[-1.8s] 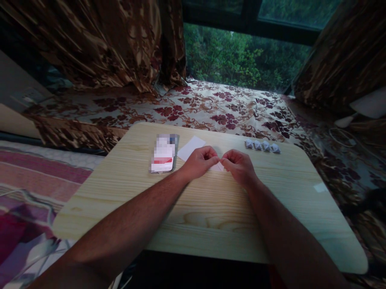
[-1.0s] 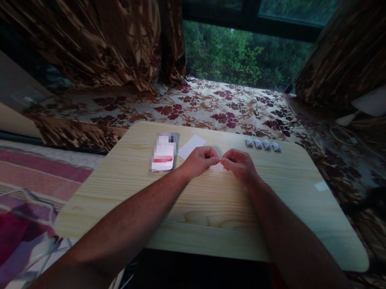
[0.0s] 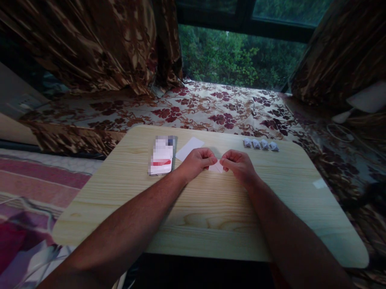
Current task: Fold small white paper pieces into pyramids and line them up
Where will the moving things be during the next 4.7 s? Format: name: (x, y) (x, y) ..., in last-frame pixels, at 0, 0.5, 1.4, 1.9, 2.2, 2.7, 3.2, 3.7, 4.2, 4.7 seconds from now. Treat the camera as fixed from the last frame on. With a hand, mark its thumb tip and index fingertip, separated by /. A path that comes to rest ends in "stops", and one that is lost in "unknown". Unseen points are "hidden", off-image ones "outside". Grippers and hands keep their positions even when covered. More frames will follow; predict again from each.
small white folded paper: (217, 167) (218, 164) (218, 167) (217, 166) (217, 163) (220, 160) (218, 157) (218, 160) (216, 164) (216, 169)
right hand: (220, 162)/(222, 163) (223, 158)/(226, 161) (220, 161)/(222, 163) (220, 160)/(222, 163) (220, 157)/(223, 163) (224, 152)/(227, 161) (234, 147)/(230, 160) (222, 157)/(224, 161) (218, 160)/(222, 162) (218, 163)/(222, 166)

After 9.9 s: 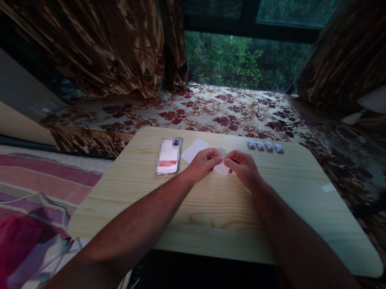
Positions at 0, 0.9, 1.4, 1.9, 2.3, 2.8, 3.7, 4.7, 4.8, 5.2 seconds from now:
small white folded paper: (222, 169) (221, 165) (219, 159) (219, 159) (221, 160) (224, 160) (223, 154) (224, 159) stops
left hand: (223, 159)/(220, 161) (222, 158)/(216, 160) (220, 152)/(218, 151) (221, 152)/(219, 151) (221, 157)/(222, 151) (224, 163)/(227, 153) (220, 160)/(223, 148) (220, 159)/(223, 152) stops
right hand: (224, 161)/(226, 163) (225, 160)/(228, 164) (226, 159)/(225, 154) (223, 163)/(223, 155) (225, 158)/(225, 155) (229, 152)/(237, 154) (223, 160)/(227, 152) (228, 158)/(224, 156) stops

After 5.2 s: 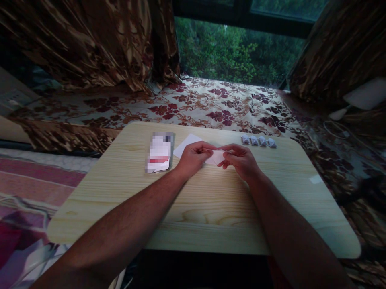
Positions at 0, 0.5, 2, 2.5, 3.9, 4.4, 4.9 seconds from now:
right hand: (223, 155)/(220, 152) (224, 157)/(220, 153) (219, 153)/(221, 157) (219, 156)/(220, 159) (222, 151)/(221, 156) (221, 152)/(221, 160) (219, 155)/(219, 162)

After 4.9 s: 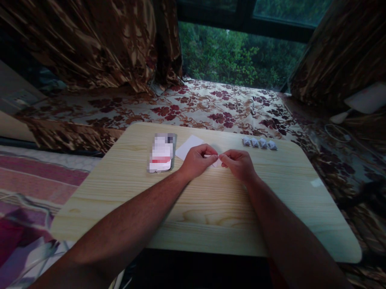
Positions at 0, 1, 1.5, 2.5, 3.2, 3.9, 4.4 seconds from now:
small white folded paper: (216, 161) (218, 150) (220, 158) (220, 158) (215, 157) (220, 157) (220, 157)
left hand: (219, 157)/(217, 157) (215, 152)/(212, 146) (216, 151)/(214, 145) (221, 159)/(218, 143) (215, 153)/(217, 151) (220, 156)/(218, 155) (218, 160)/(220, 151)
right hand: (220, 156)/(220, 163) (225, 150)/(225, 156) (221, 157)/(220, 146) (224, 151)/(223, 154) (218, 159)/(219, 155) (225, 151)/(224, 153) (225, 154)/(224, 155)

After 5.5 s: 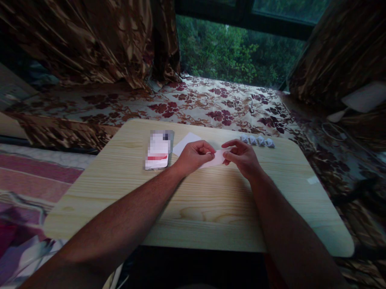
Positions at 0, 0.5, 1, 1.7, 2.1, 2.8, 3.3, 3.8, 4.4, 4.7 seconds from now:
left hand: (216, 157)/(214, 153) (215, 156)/(214, 151) (217, 155)/(212, 159) (217, 157)/(212, 160) (216, 156)/(211, 159) (216, 156)/(212, 159) (213, 149)/(211, 151) (214, 149)/(212, 151) (213, 152)/(211, 153) (213, 152)/(211, 154)
right hand: (223, 154)/(223, 148) (222, 154)/(221, 147) (220, 154)/(219, 149) (220, 154)/(221, 157) (223, 152)/(223, 155) (225, 150)/(227, 155) (224, 147)/(227, 151) (220, 151)/(223, 155) stops

